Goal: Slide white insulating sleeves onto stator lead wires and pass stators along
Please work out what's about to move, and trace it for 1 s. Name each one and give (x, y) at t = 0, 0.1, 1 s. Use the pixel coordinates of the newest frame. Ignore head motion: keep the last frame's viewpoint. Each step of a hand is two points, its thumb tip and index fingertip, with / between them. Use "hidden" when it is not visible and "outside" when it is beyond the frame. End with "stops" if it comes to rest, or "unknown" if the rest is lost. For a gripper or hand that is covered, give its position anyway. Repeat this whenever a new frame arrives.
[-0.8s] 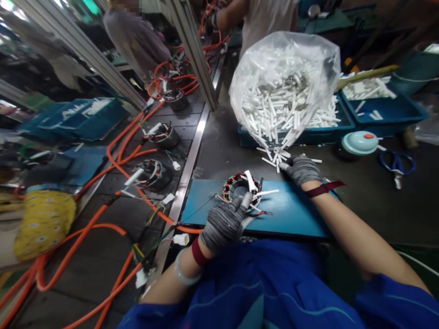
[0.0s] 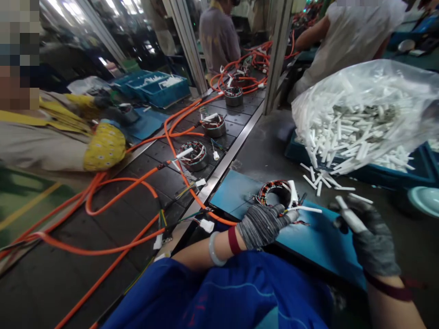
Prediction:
white insulating sleeve: (342, 203) (338, 226) (320, 227)
left hand: (283, 222)/(295, 214) (282, 222)/(296, 213) (280, 219)/(286, 209)
right hand: (345, 212)/(342, 203) (333, 228)/(330, 219) (315, 227)/(309, 221)

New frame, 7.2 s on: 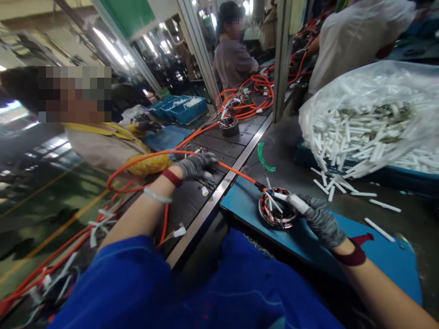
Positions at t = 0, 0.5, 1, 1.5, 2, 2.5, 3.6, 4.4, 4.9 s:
copper-wound stator with orange cable: (277, 208) (279, 206) (279, 205) (277, 206) (282, 212) (281, 201) (274, 200) stops
right hand: (287, 197)/(278, 198) (309, 209)/(299, 193) (286, 206)/(279, 195) (281, 199)/(276, 197) (300, 211)/(303, 209) (298, 207)/(303, 208) (313, 206)/(305, 208) (316, 198)/(315, 200) (331, 202)/(326, 200)

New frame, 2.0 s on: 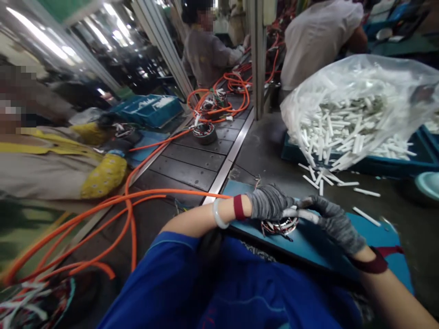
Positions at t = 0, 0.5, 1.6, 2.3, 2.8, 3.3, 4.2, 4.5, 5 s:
copper-wound stator with orange cable: (280, 218) (276, 204) (271, 206) (270, 207) (272, 207) (264, 197) stops
white insulating sleeve: hidden hidden hidden hidden hidden (311, 183) (283, 218) (281, 205) (278, 206)
left hand: (292, 216)/(284, 205) (269, 218)/(276, 195) (263, 220)/(269, 210) (261, 221)/(268, 211) (269, 234)/(269, 213) (272, 213)/(266, 199) (279, 218)/(282, 213) (276, 221)/(282, 214) (271, 220)/(280, 213)
right hand: (299, 215)/(300, 210) (295, 209)/(298, 209) (311, 208)/(302, 210) (314, 200)/(311, 201) (326, 200)/(319, 198) (309, 185)/(311, 184) (288, 220)/(280, 223) (290, 224)/(285, 221) (280, 220)/(273, 222)

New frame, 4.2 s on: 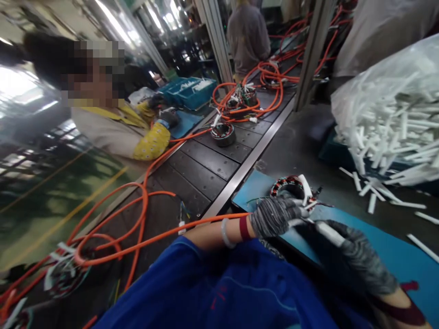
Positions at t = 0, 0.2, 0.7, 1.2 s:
white insulating sleeve: (309, 221) (309, 208) (305, 207) hidden
left hand: (304, 220)/(307, 215) (299, 222)/(307, 217) (294, 219)/(306, 215) unknown
right hand: (315, 225)/(304, 225) (316, 230)/(309, 224) (304, 222)/(295, 222) (357, 248)/(346, 246)

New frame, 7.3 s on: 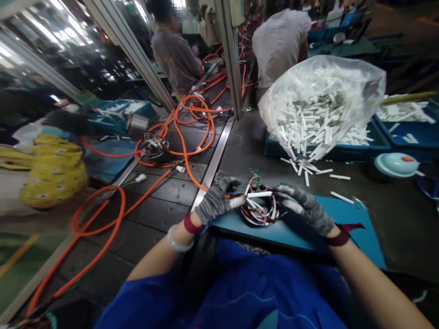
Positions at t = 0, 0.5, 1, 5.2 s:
right hand: (282, 199)/(274, 189) (273, 193)/(265, 191) unknown

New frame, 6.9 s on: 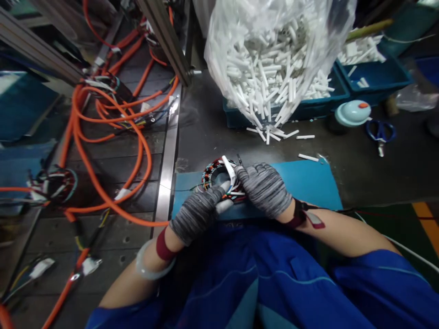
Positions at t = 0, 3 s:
right hand: (238, 179)/(236, 173) (269, 186)/(263, 183)

